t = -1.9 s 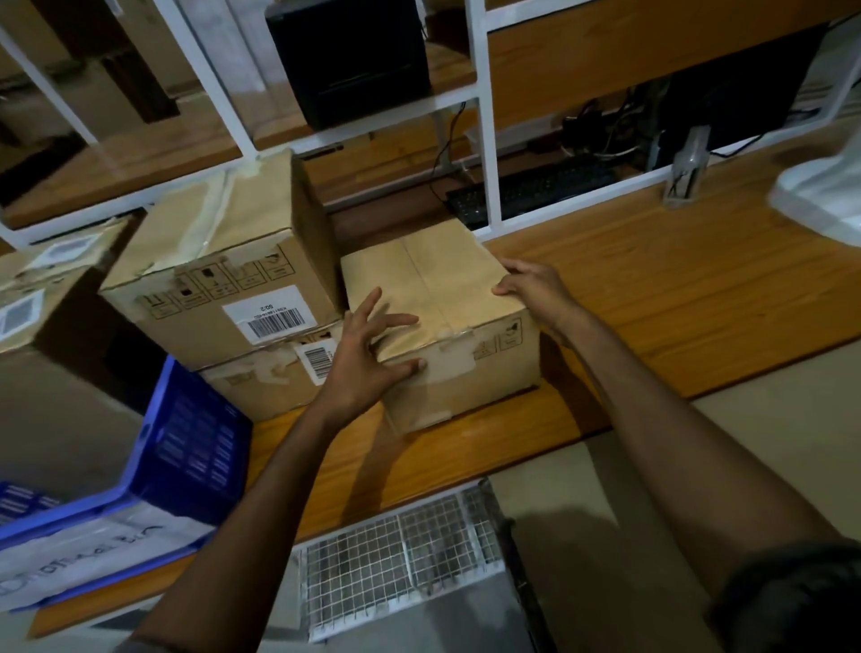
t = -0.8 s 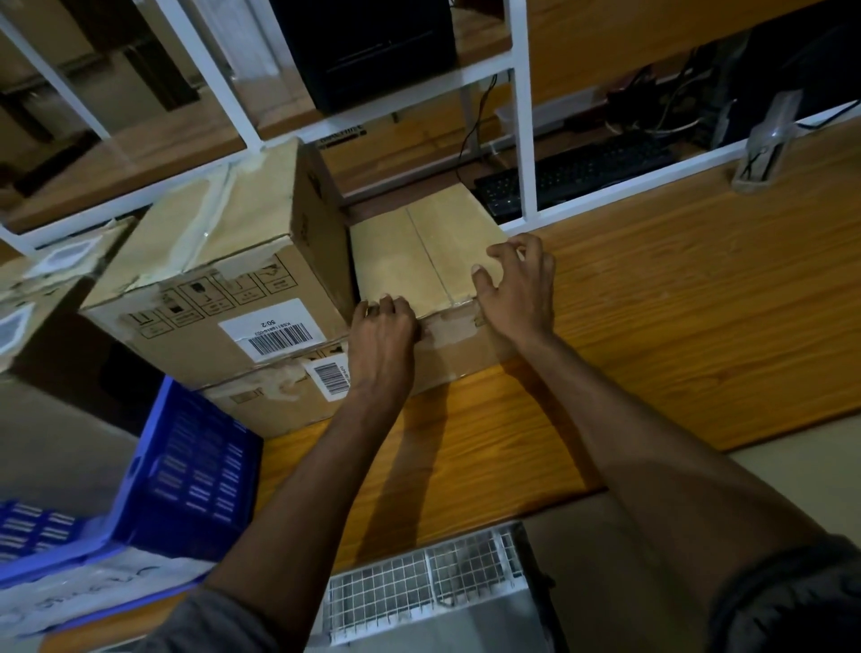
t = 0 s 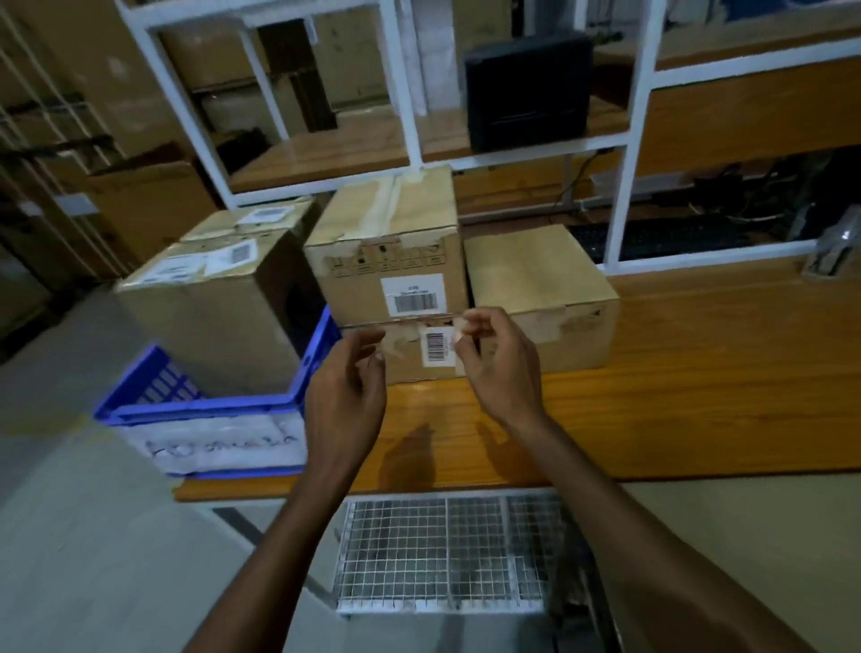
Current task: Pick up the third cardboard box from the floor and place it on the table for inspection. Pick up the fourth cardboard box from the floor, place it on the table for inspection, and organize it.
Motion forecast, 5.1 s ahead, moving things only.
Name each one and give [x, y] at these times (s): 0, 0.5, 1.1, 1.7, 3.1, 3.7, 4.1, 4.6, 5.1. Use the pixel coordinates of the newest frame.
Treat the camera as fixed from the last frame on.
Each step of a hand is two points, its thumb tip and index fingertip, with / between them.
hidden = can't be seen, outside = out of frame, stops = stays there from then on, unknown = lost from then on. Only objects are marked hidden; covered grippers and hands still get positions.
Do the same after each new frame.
plain-topped taped cardboard box: [541, 296] [541, 296] [532, 287] [522, 285] [503, 314] stops
left hand: [365, 355]/[368, 337] [214, 438]/[228, 418] [493, 347]/[499, 303] [470, 328]/[486, 288] outside outside outside [97, 436]/[101, 432] [197, 475]/[192, 477]
right hand: [448, 340]/[456, 320] [274, 399]/[268, 386] [527, 355]/[538, 303] [515, 337]/[532, 291] outside outside outside [153, 400]/[153, 396] [223, 449]/[225, 442]

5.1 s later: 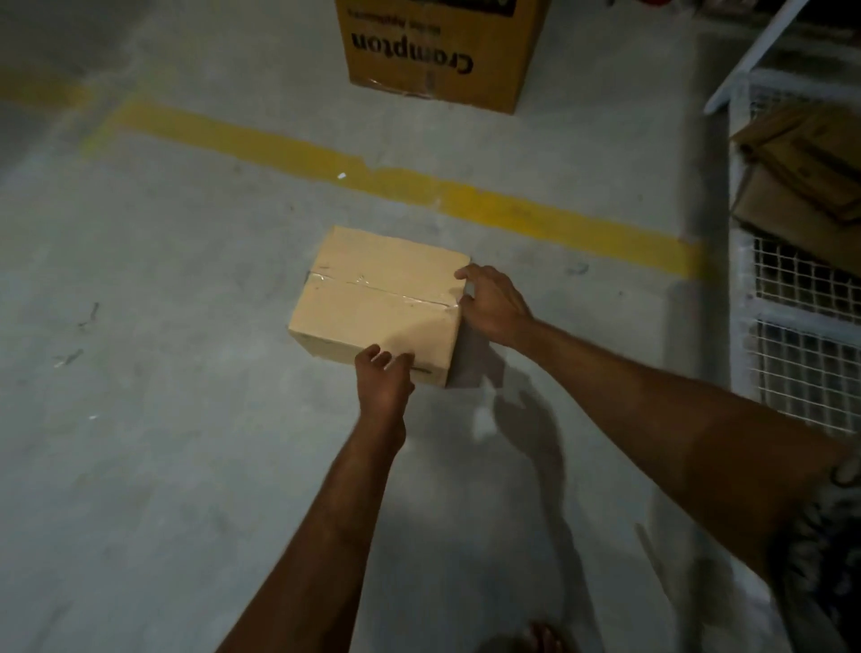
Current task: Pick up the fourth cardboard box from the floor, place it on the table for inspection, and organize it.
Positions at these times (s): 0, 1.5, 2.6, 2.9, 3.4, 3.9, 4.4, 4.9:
PICO cardboard box with barcode label: [382, 303] outside hidden hidden hidden hidden hidden hidden

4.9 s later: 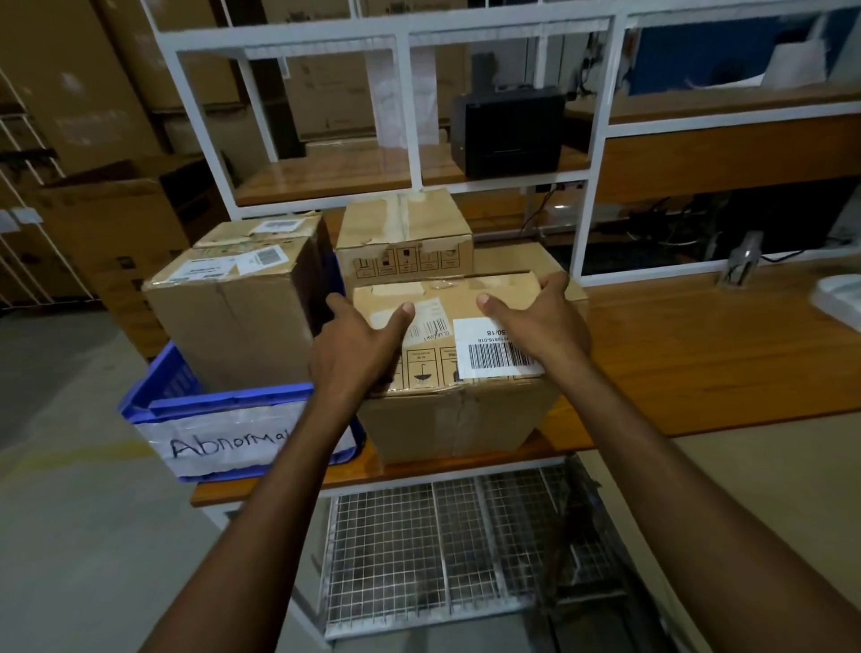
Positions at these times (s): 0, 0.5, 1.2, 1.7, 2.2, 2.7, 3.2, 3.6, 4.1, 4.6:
PICO cardboard box with barcode label: [455, 366] [457, 364] [455, 365] [472, 405] [471, 396] [468, 412] [465, 421] [465, 422] [466, 391] [475, 328]
left hand: [414, 300]/[358, 305] [417, 363]/[365, 325] [418, 369]/[363, 327] [420, 334]/[364, 310] [439, 379]/[378, 343] [429, 394]/[374, 361] [438, 427]/[384, 386] [440, 462]/[375, 393] [447, 452]/[386, 400] [445, 421]/[354, 325]
right hand: [481, 296]/[534, 282] [486, 340]/[534, 291] [497, 335]/[538, 310] [520, 317]/[551, 300] [499, 362]/[549, 310] [496, 378]/[535, 338] [491, 413]/[529, 374] [495, 448]/[538, 390] [500, 432]/[545, 387] [522, 403]/[572, 311]

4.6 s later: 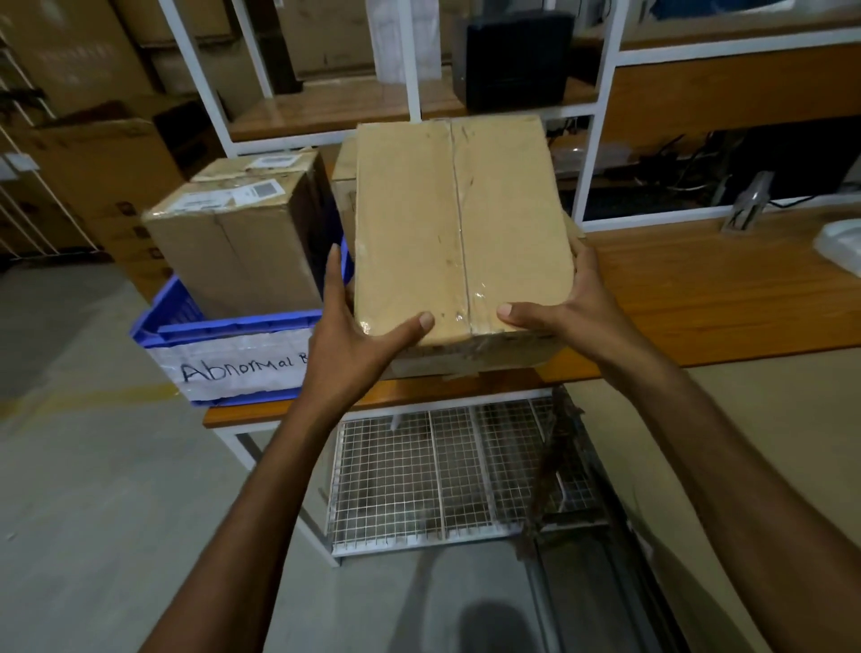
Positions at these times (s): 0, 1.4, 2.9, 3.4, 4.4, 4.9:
PICO cardboard box with barcode label: [461, 245] [452, 293] [444, 313] [438, 310] [436, 275] [451, 274]
left hand: [430, 331]/[344, 241] [421, 322]/[369, 240] [419, 309]/[355, 272] [406, 318]/[351, 293] [408, 336]/[353, 286] [410, 351]/[345, 243]
right hand: [503, 316]/[558, 232] [486, 310]/[541, 221] [470, 281]/[521, 234] [475, 310]/[520, 259] [487, 336]/[524, 250] [512, 361]/[547, 241]

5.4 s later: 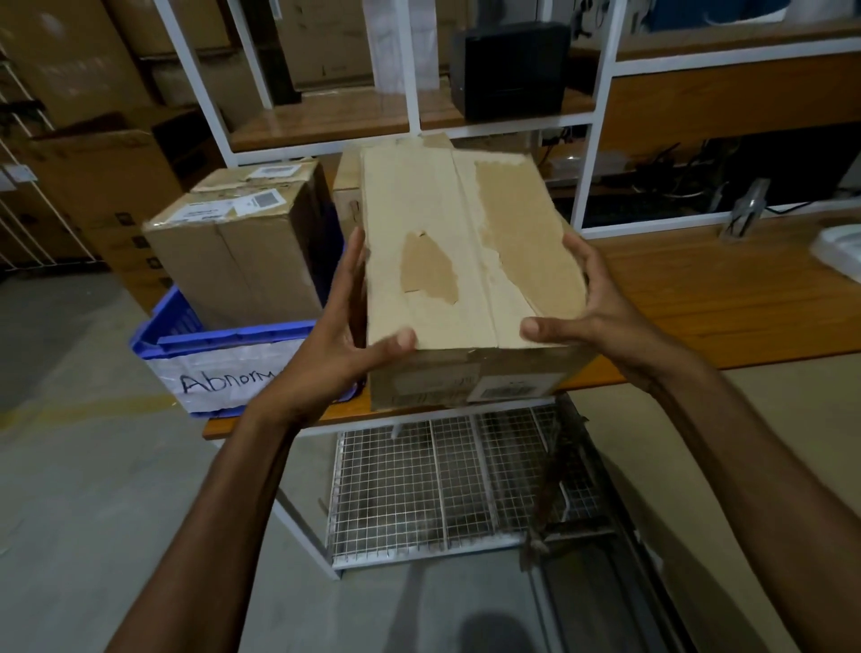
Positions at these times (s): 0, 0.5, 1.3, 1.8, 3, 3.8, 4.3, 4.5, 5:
PICO cardboard box with barcode label: [468, 276] [451, 261] [463, 331] [450, 301] [445, 309] [464, 295] [482, 301] [481, 282] [469, 319]
left hand: [406, 322]/[372, 237] [382, 286]/[332, 273] [423, 280]/[384, 252] [402, 217]/[363, 175] [439, 338]/[399, 313] [441, 309]/[396, 273] [463, 348]/[432, 290] [464, 348]/[424, 282] [453, 331]/[430, 269]
right hand: [529, 335]/[556, 239] [523, 332]/[543, 254] [483, 285]/[497, 257] [470, 226]/[524, 163] [455, 315]/[495, 276] [473, 297]/[499, 240] [492, 330]/[526, 287] [499, 333]/[526, 277] [498, 325]/[522, 256]

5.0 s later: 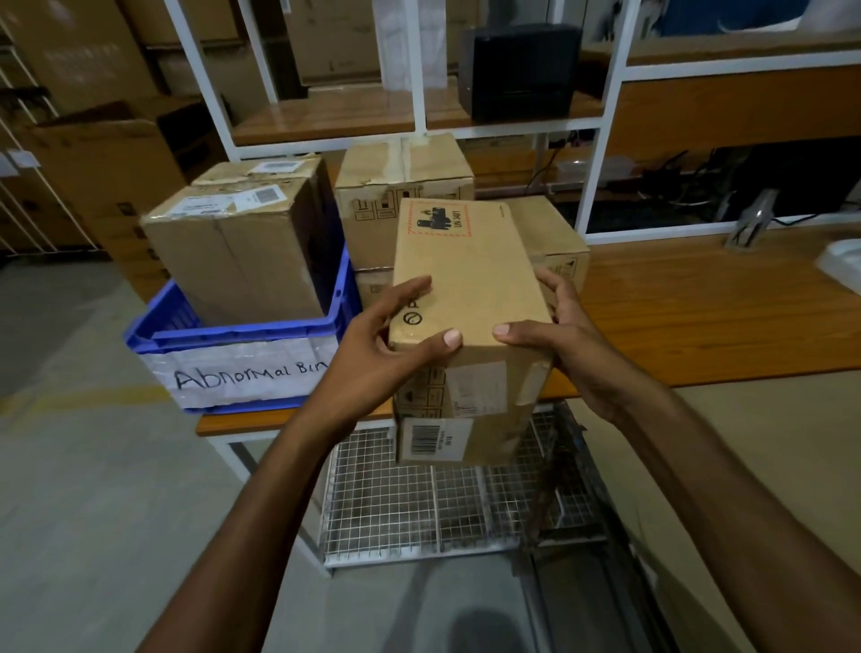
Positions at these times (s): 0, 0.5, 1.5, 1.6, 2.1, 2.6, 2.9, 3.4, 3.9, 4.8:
PICO cardboard box with barcode label: [468, 327] [472, 351] [466, 325] [465, 326] [452, 339] [476, 341] [475, 338] [503, 341] [478, 301] [617, 105]
left hand: [452, 340]/[430, 275] [437, 325]/[403, 282] [452, 344]/[404, 272] [448, 346]/[408, 268] [421, 351]/[380, 257] [443, 322]/[428, 270] [437, 293]/[443, 261] [424, 321]/[445, 315] [421, 290]/[383, 248] [559, 236]/[538, 75]
right hand: [498, 335]/[525, 264] [491, 305]/[508, 260] [489, 337]/[504, 294] [490, 336]/[504, 290] [482, 345]/[515, 279] [522, 296]/[555, 285] [521, 297]/[559, 284] [537, 239]/[560, 234] [556, 266]/[580, 204] [668, 214]/[699, 129]

